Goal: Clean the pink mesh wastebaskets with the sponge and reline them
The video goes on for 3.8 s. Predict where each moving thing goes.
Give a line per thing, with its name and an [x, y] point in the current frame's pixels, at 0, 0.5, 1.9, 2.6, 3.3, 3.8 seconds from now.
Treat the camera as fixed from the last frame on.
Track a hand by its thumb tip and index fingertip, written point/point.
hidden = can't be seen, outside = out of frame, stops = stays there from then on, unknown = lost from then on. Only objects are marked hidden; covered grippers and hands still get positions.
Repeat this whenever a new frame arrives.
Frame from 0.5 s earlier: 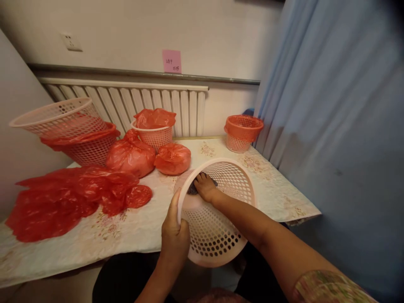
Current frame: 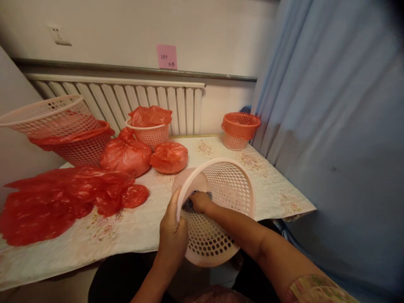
pink mesh wastebasket: [213, 210] [211, 210] [216, 214] [223, 213] [214, 211] [219, 201]
gray sponge cloth: [194, 203] hidden [199, 223] hidden hidden [200, 230]
left hand: [182, 217]/[179, 187] [179, 218]/[176, 188] [186, 208]/[186, 184] [201, 195]/[211, 170] [186, 248]/[185, 247] [186, 229]/[182, 238]

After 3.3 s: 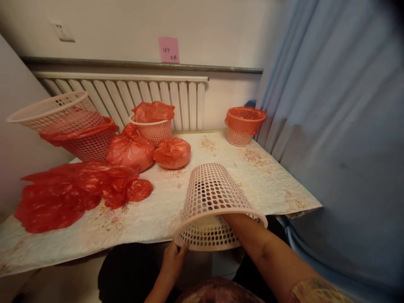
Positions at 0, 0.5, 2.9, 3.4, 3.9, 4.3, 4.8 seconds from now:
pink mesh wastebasket: [216, 206] [220, 196] [223, 199] [205, 185] [204, 187] stops
gray sponge cloth: hidden [201, 224] hidden [195, 225] [209, 193] [202, 220] [196, 214]
left hand: [187, 240]/[187, 239] [187, 222]/[183, 231] [197, 238]/[197, 233] [185, 224]/[185, 229] [193, 226]/[191, 233] [194, 225]/[193, 231] [191, 229]/[191, 222]

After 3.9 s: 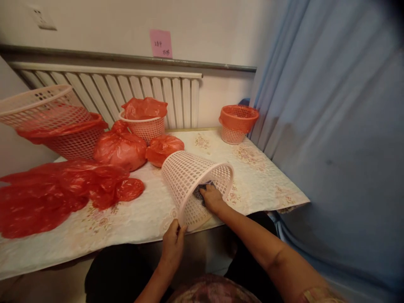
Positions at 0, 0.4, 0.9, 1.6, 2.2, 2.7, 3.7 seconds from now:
gray sponge cloth: [202, 191] [195, 218] [189, 212] [211, 193] [197, 219] [213, 196] [191, 212]
left hand: [185, 224]/[183, 232] [186, 223]/[185, 229] [182, 228]/[183, 221] [189, 223]/[190, 229] [188, 225]/[190, 225] [187, 226]/[188, 231] [185, 228]/[187, 228]
right hand: [205, 199]/[201, 194] [193, 215]/[187, 204] [195, 218]/[188, 213] [212, 199]/[206, 195] [196, 217]/[187, 205] [209, 204]/[206, 204] [191, 212]/[184, 206]

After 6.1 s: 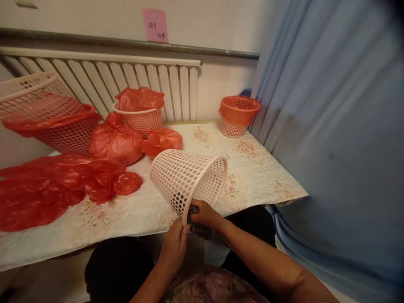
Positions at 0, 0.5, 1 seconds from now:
gray sponge cloth: [197, 221] [208, 186] [205, 190]
left hand: [187, 225]/[188, 231] [187, 225]/[188, 230] [193, 225]/[195, 222]
right hand: [192, 216]/[181, 205] [207, 193]/[204, 193] [208, 199]/[201, 192]

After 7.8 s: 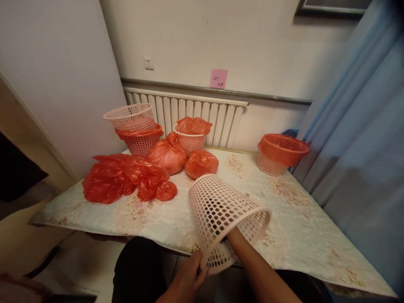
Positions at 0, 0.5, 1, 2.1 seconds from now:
pink mesh wastebasket: [224, 221] [227, 222] [233, 222] hidden
gray sponge cloth: hidden [220, 246] [229, 236] [219, 243]
left hand: [208, 267]/[208, 267] [205, 267]/[204, 267] [211, 261]/[218, 239] unknown

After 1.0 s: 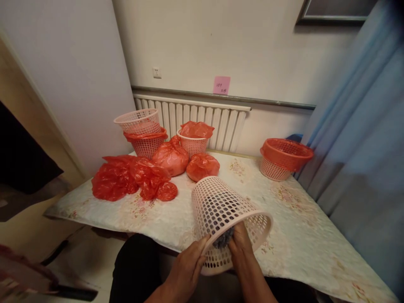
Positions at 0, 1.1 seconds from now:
gray sponge cloth: [223, 237] [215, 245]
right hand: [227, 211]/[223, 203] [215, 232]/[213, 222]

